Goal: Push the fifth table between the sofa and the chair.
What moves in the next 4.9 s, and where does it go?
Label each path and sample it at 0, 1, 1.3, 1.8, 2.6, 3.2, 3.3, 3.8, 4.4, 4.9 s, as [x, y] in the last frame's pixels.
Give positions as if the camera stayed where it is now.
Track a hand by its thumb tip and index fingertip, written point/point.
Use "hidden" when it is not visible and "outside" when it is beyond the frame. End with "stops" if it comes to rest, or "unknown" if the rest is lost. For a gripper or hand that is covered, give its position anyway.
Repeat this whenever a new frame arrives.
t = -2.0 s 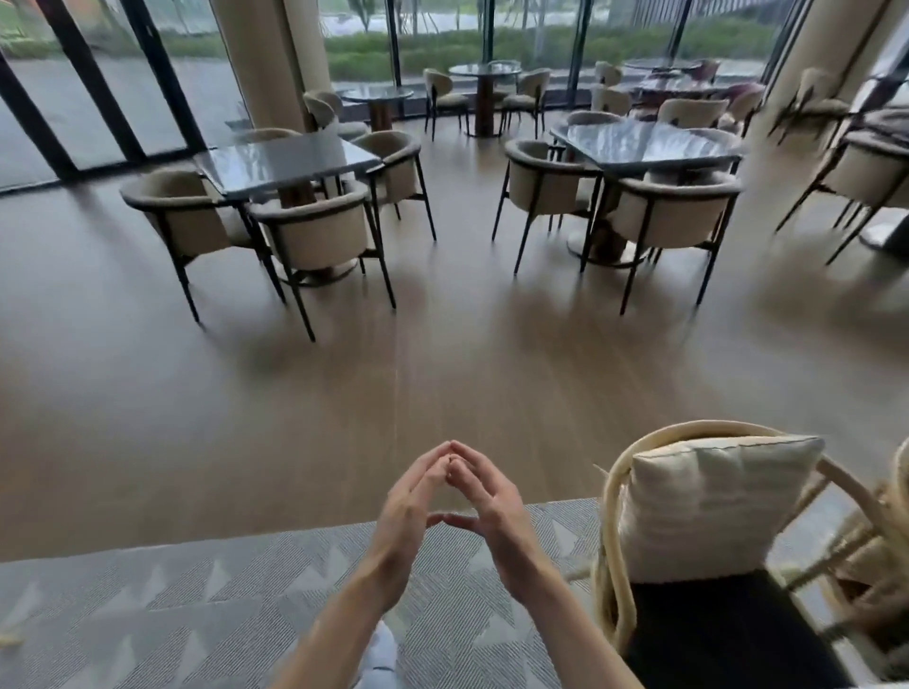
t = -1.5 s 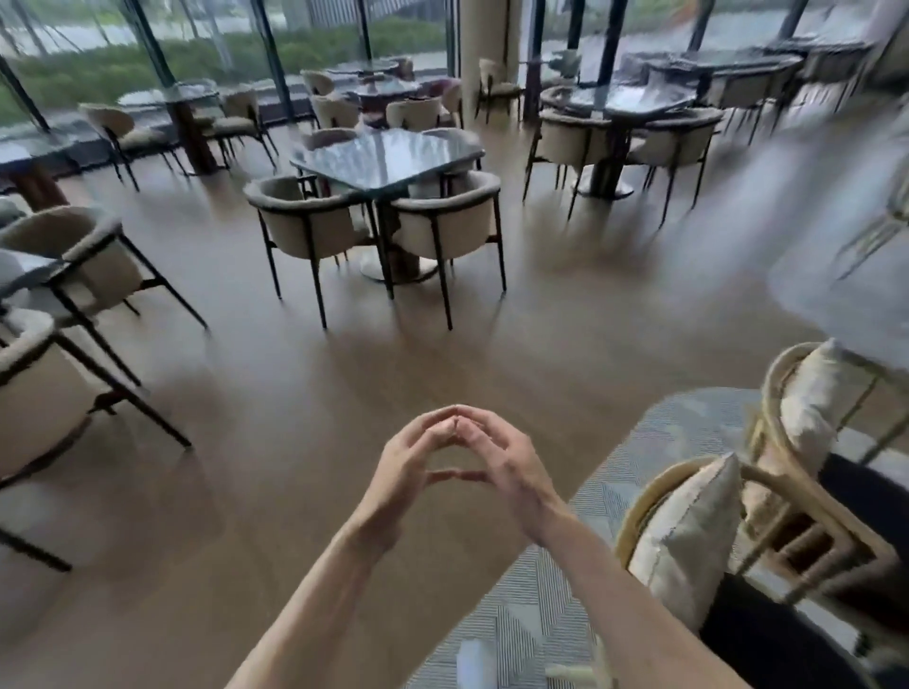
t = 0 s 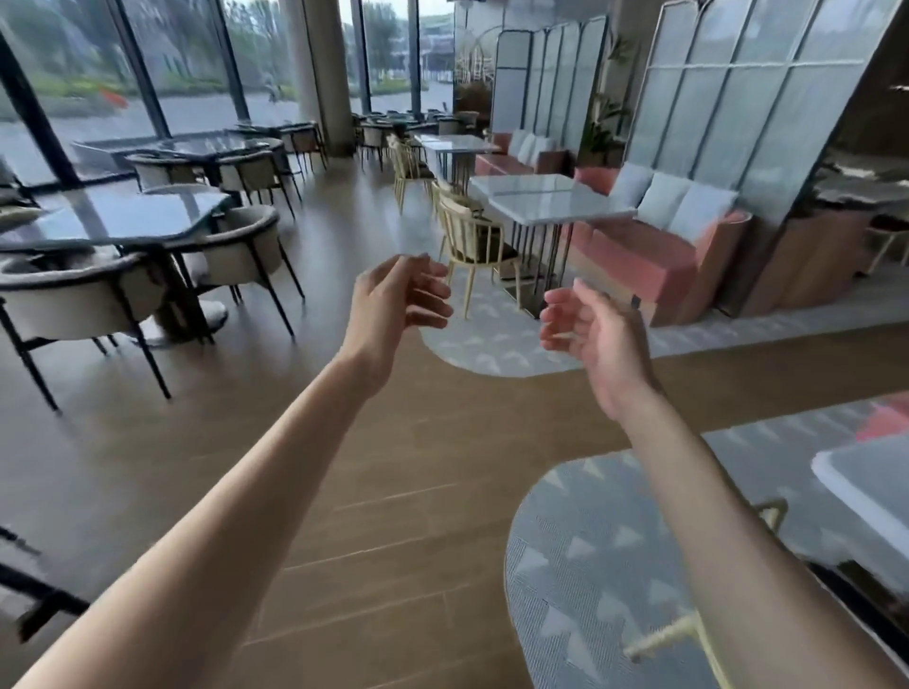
left hand: [424, 265]/[448, 279] [513, 85]/[520, 90] [530, 89]/[536, 94] [555, 111]/[560, 113] [534, 177]/[537, 178] [539, 216]/[531, 216] stops
right hand: [571, 287]/[543, 305] [543, 75]/[532, 84] [554, 78]/[545, 88] [569, 103]/[564, 109] [550, 176]/[549, 177] [543, 216]/[542, 215] stops

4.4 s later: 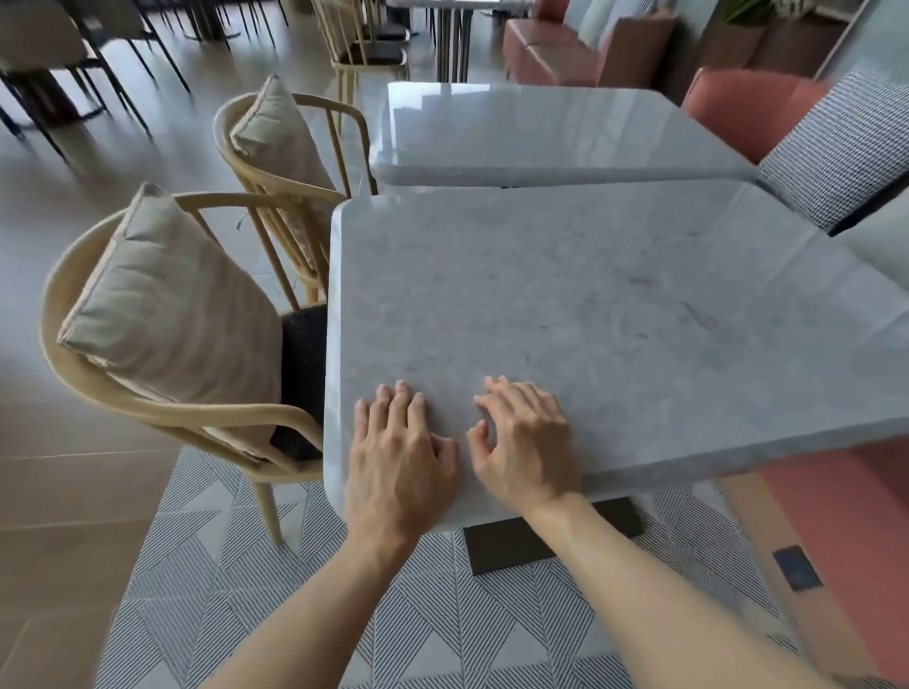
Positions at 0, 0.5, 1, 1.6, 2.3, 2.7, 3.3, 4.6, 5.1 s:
gray marble pedestal table: [599, 313] [598, 312] [590, 311] [602, 295] [596, 292] [590, 293] [583, 289] [614, 295] [614, 293]
left hand: [435, 438]/[412, 411] [430, 444]/[409, 412] [423, 422]/[405, 393] [407, 394]/[398, 364] [400, 377]/[394, 348] [397, 379]/[394, 353] [383, 381]/[367, 369] [648, 369]/[623, 344] [654, 365]/[615, 345]
right hand: [485, 429]/[483, 415] [480, 428]/[483, 411] [468, 410]/[474, 394] [452, 387]/[460, 377] [443, 379]/[451, 370] [443, 376]/[452, 369] [438, 387]/[452, 367] [883, 375]/[860, 360] [883, 374]/[857, 362]

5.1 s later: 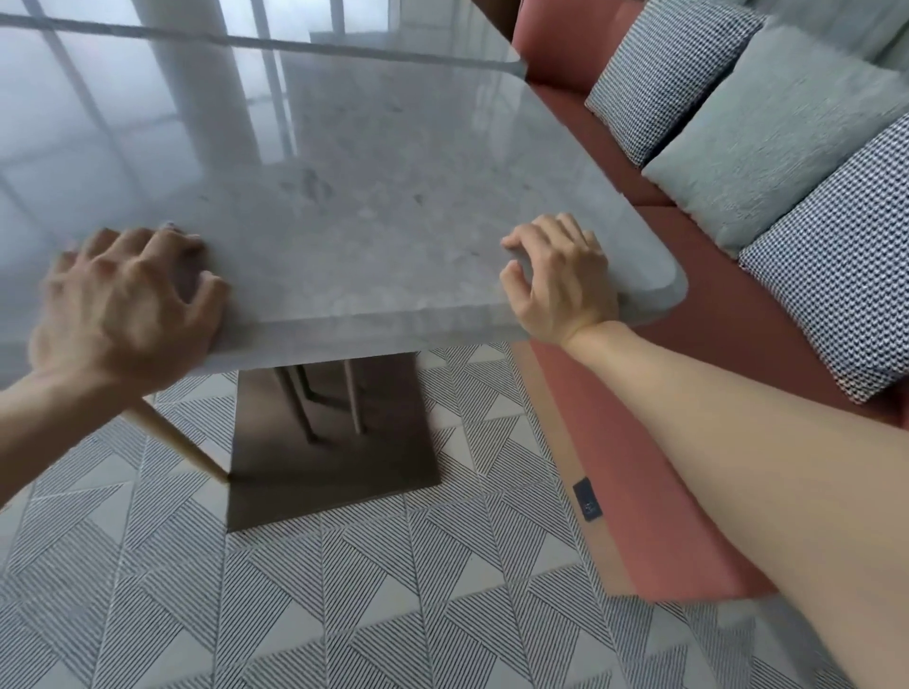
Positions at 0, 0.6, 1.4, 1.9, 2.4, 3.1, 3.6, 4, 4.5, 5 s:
gray marble pedestal table: [241, 178] [270, 168] [296, 127] [296, 127] [296, 127] [328, 125] [335, 129] [346, 131] [339, 127] [339, 137]
left hand: [201, 259]/[183, 238] [256, 256]/[203, 295] outside outside [437, 160]/[456, 153] [591, 212]/[604, 209] [582, 170]/[567, 202] [586, 191]/[570, 222] [586, 196]/[572, 229] [591, 195]/[576, 227]
right hand: [511, 259]/[511, 253] [515, 271]/[517, 262] outside outside [504, 89]/[511, 80] [524, 102]/[524, 138] [525, 103]/[524, 142] [529, 92]/[528, 135] stops

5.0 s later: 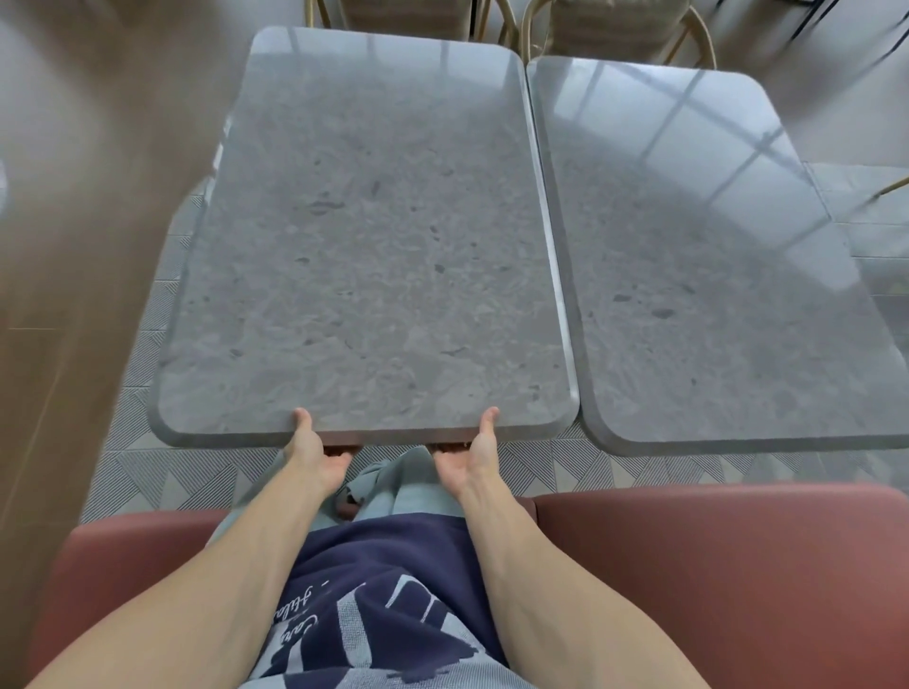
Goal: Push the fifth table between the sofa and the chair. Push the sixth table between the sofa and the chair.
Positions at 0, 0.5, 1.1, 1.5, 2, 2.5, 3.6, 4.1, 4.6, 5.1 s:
left hand: [304, 403]/[325, 422] [304, 411]/[328, 427] [302, 417]/[327, 431] [303, 418]/[329, 429] [322, 432]/[334, 437] [300, 304]/[301, 297] outside outside outside outside
right hand: [487, 404]/[450, 408] [488, 411]/[451, 413] [488, 415]/[451, 419] [488, 417]/[451, 420] [492, 415]/[455, 426] [404, 329]/[392, 339] outside outside outside outside

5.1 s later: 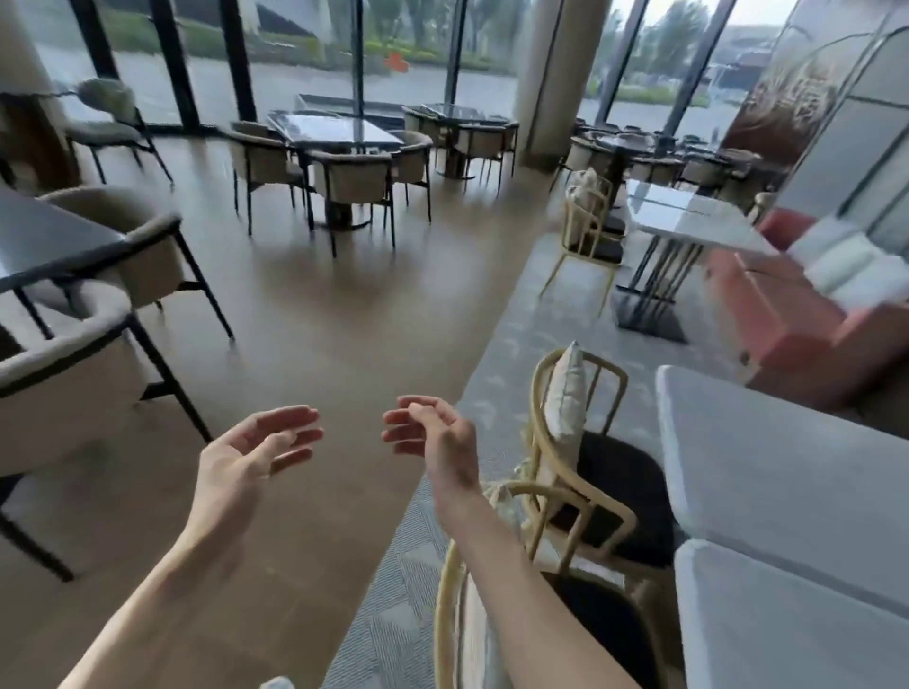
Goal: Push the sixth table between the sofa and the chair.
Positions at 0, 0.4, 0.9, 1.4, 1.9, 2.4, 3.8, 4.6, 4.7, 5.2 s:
left hand: [293, 428]/[309, 412] [255, 254]/[270, 246] [323, 159]/[335, 155] [440, 135]/[450, 134] [517, 124]/[524, 122] [606, 124]/[612, 123] [648, 205]/[648, 209] [654, 220]/[644, 216] stops
right hand: [411, 409]/[393, 405] [355, 275]/[341, 270] [401, 167]/[391, 163] [485, 141]/[479, 140] [560, 128]/[555, 126] [639, 127]/[635, 126] [662, 216]/[663, 220] [662, 224]/[665, 225] stops

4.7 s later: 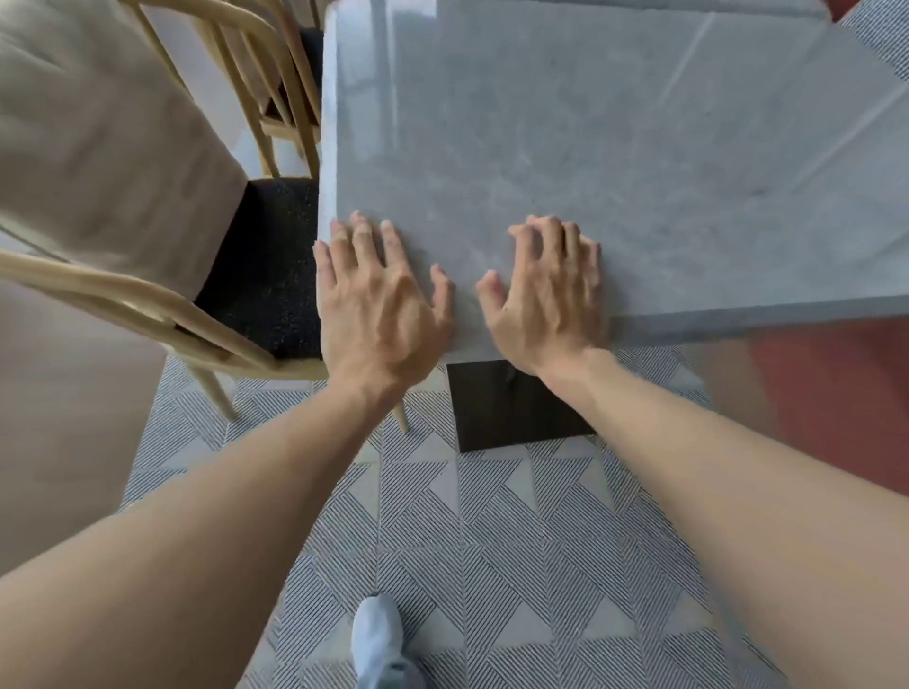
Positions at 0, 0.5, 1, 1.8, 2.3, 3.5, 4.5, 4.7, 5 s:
gray marble pedestal table: [618, 153] [623, 149] [612, 154] [584, 127] [584, 137] [616, 153] stops
left hand: [433, 267]/[376, 229] [436, 272]/[381, 226] [424, 265]/[381, 217] [382, 216]/[352, 179] [381, 223]/[358, 188] unknown
right hand: [496, 269]/[519, 246] [495, 269]/[516, 247] [487, 261]/[509, 239] [450, 224]/[475, 210] [450, 227]/[476, 214] unknown

